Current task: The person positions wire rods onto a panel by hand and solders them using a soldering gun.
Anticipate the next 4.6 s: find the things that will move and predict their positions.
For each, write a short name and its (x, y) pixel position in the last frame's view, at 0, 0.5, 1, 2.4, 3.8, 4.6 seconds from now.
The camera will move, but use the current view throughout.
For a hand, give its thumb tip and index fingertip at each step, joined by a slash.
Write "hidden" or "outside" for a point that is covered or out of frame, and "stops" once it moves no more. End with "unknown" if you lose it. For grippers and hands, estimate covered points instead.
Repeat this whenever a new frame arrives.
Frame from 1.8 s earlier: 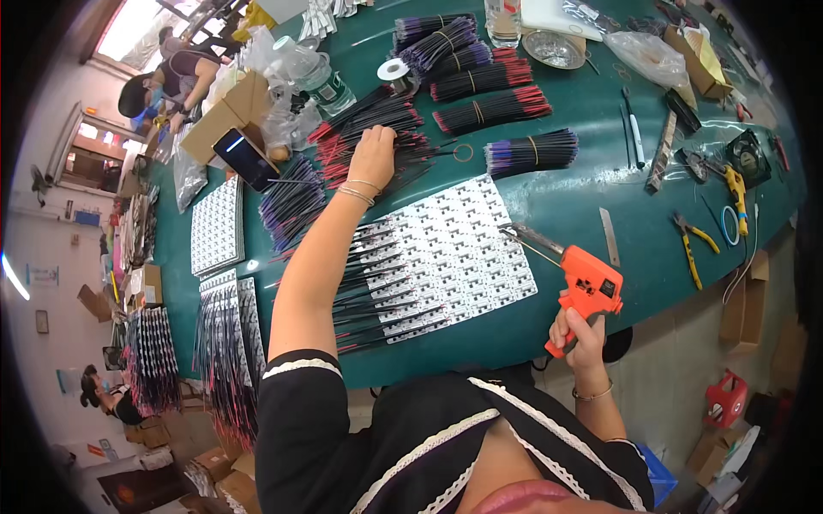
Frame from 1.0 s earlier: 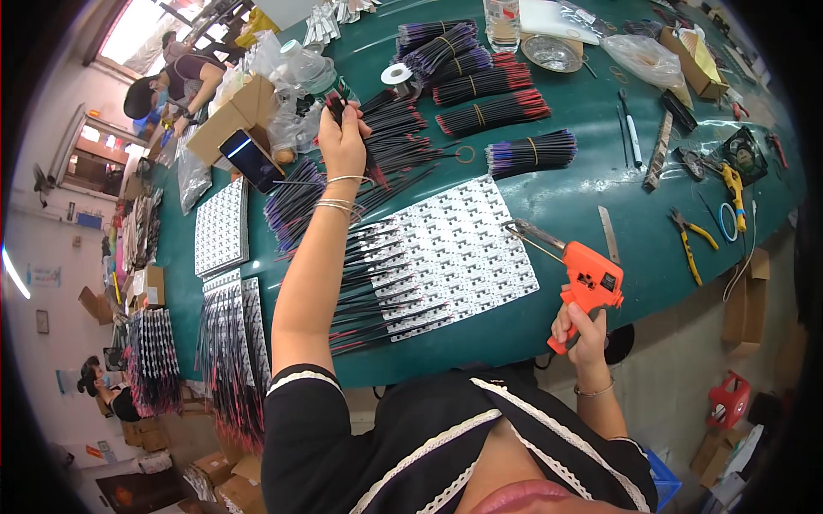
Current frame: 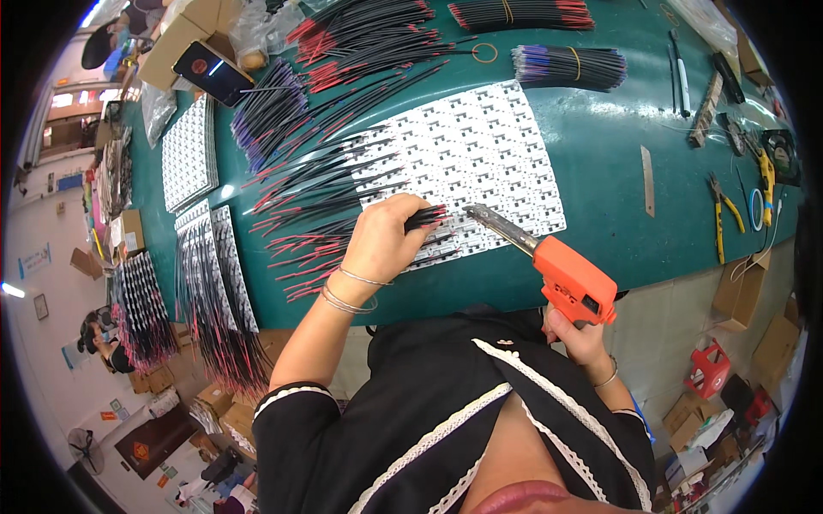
orange soldering gun: (571, 275) (566, 276) (560, 271) (577, 264) (565, 256) (562, 255)
right hand: (549, 314)/(549, 308) (546, 316)/(546, 302) (541, 309)/(540, 295) (554, 304)/(552, 284) (545, 294)/(541, 272) (543, 292)/(539, 274)

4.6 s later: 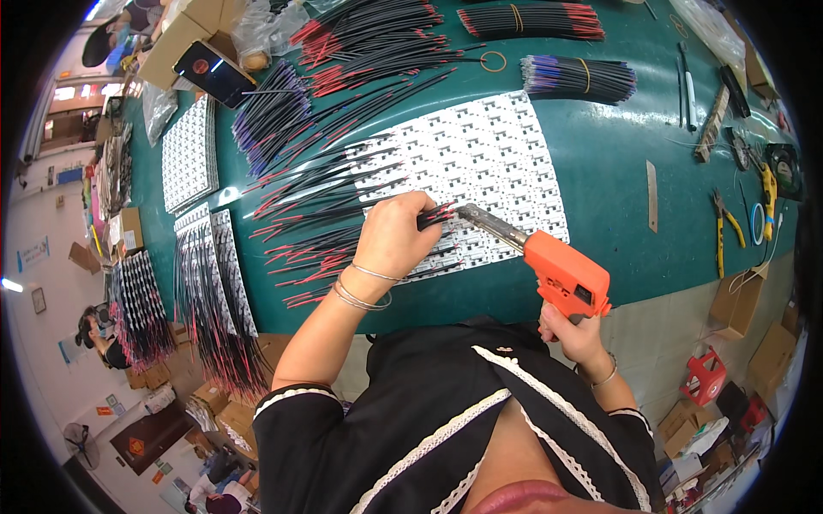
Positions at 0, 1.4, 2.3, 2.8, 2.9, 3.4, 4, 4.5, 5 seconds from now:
orange soldering gun: (564, 270) (571, 254) (558, 251) (565, 253) (563, 254) (567, 256) (571, 239) (561, 237) (553, 237)
bunch of red-tipped black wires: (432, 216) (411, 198) (419, 200) (420, 200) (420, 199) (426, 200) (405, 188) (415, 184) (418, 185)
left hand: (432, 224)/(428, 212) (423, 203)/(419, 190) (430, 203)/(422, 199) (429, 202)/(423, 201) (429, 201)/(422, 200) (431, 203)/(427, 197) (410, 194)/(403, 182) (422, 192)/(417, 183) (426, 190)/(418, 181)
right hand: (544, 306)/(541, 288) (550, 291)/(543, 272) (541, 288)/(539, 271) (546, 291)/(541, 275) (545, 290)/(541, 275) (547, 291)/(544, 279) (551, 277)/(546, 270) (544, 272)/(538, 261) (537, 271)/(537, 266)

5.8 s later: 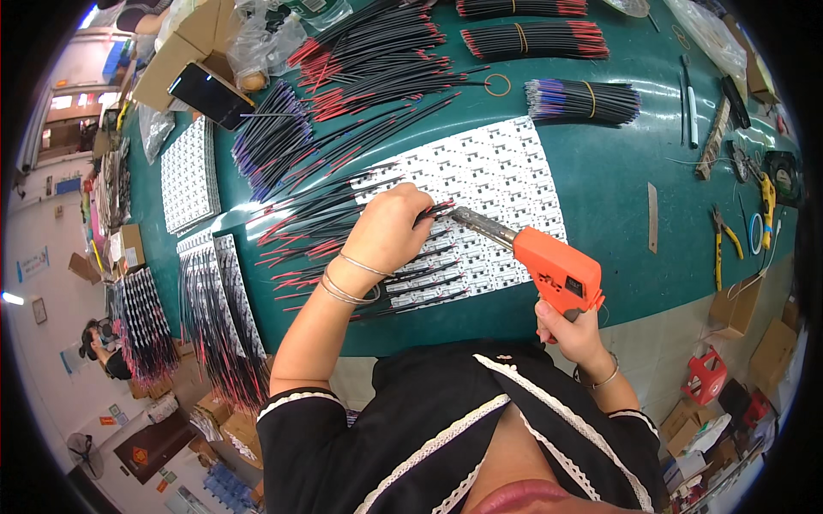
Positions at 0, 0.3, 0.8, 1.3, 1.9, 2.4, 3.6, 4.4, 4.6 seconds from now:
orange soldering gun: (557, 266) (582, 255) (573, 240) (559, 242) (553, 245) (555, 247) (565, 218) (559, 223) (553, 224)
bunch of red-tipped black wires: (428, 212) (429, 211) (408, 195) (412, 201) (416, 201) (417, 200) (399, 178) (405, 180) (410, 182)
left hand: (432, 217)/(428, 209) (430, 219)/(428, 209) (416, 203)/(412, 193) (423, 205)/(416, 195) (423, 205)/(417, 195) (423, 209)/(419, 197) (407, 187)/(400, 176) (420, 185)/(412, 182) (423, 187)/(414, 183)
right hand: (540, 301)/(540, 293) (559, 294)/(554, 280) (554, 279)/(549, 264) (543, 280)/(540, 265) (538, 282)/(537, 271) (540, 283)/(540, 278) (550, 254)/(549, 257) (544, 263)/(540, 254) (539, 264)/(537, 253)

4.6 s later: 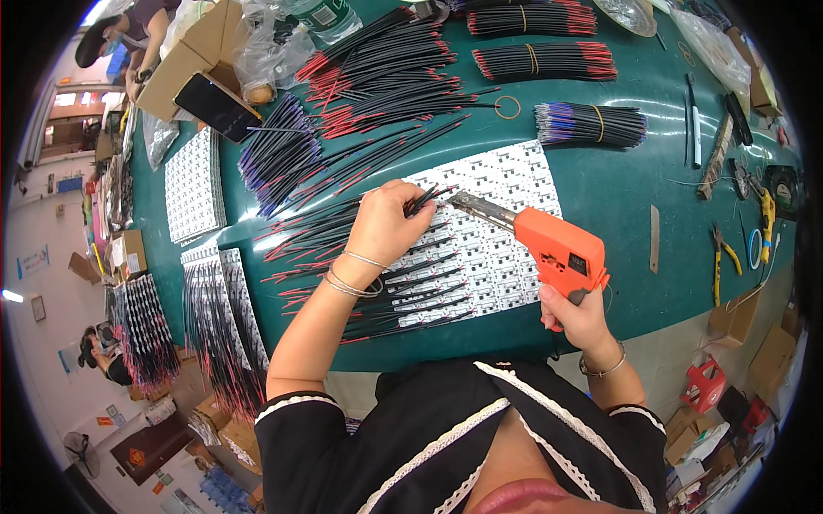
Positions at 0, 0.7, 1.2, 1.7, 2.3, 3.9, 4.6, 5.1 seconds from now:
orange soldering gun: (558, 247) (561, 247) (558, 251) (565, 251) (557, 253) (700, 225) (571, 226) (552, 229)
bunch of red-tipped black wires: (418, 203) (422, 202) (422, 202) (426, 202) (425, 202) (230, 202) (415, 187) (415, 187)
left hand: (431, 208)/(422, 204) (433, 205)/(424, 199) (433, 208)/(425, 200) (431, 209)/(425, 202) (434, 208)/(426, 200) (251, 193)/(251, 186) (427, 190)/(416, 185) (426, 190)/(415, 186)
right hand: (543, 286)/(542, 274) (543, 286)/(542, 281) (542, 288)/(539, 280) (545, 288)/(543, 282) (540, 289)/(539, 284) (658, 251)/(649, 217) (552, 266)/(546, 250) (536, 267)/(536, 261)

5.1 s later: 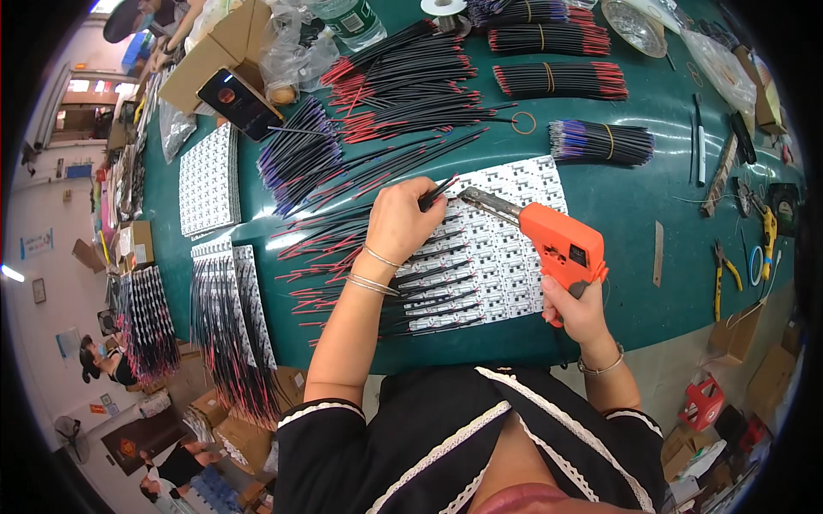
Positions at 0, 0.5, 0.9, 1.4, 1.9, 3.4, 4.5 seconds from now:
orange soldering gun: (562, 242) (570, 242) (565, 244) (592, 234) (583, 217) (555, 227) (590, 228)
bunch of red-tipped black wires: (432, 195) (436, 193) (434, 189) (438, 188) (419, 173) (429, 186) (438, 183)
left hand: (443, 199)/(432, 194) (443, 197)/(433, 193) (443, 199)/(435, 196) (442, 199)/(435, 196) (425, 181)/(424, 176) (434, 188)/(431, 182) (436, 189)/(434, 182)
right hand: (545, 277)/(545, 271) (549, 280)/(547, 268) (549, 281)/(547, 274) (567, 271)/(563, 258) (564, 253)/(558, 233) (540, 263)/(540, 252) (569, 262)/(564, 248)

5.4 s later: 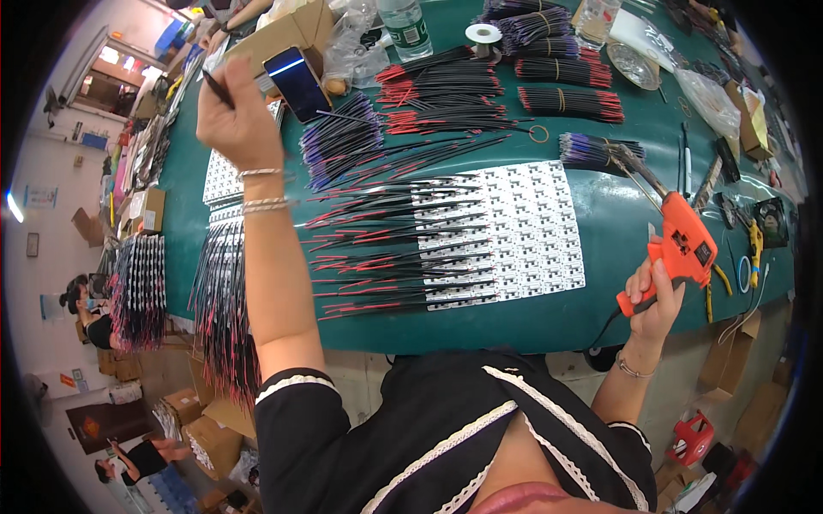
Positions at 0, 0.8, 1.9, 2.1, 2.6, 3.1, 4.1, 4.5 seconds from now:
orange soldering gun: (684, 240) (709, 272) (732, 299) (722, 303) (623, 335) (599, 349) stops
bunch of red-tipped black wires: (219, 90) (470, 114) (243, 193) (290, 171) (487, 287) (497, 286) (504, 285) (503, 281)
left hand: (247, 57)/(251, 59) (473, 124)/(471, 108) (252, 188)/(257, 189) (305, 173)/(298, 170) (490, 296)/(481, 288) (497, 293)/(490, 287) (503, 292)/(489, 290) (503, 290)/(492, 287)
right hand: (660, 262)/(654, 238) (687, 286)/(684, 262) (711, 309)/(709, 279) (699, 314)/(697, 284) (603, 362)/(600, 333) (581, 376)/(576, 359) stops

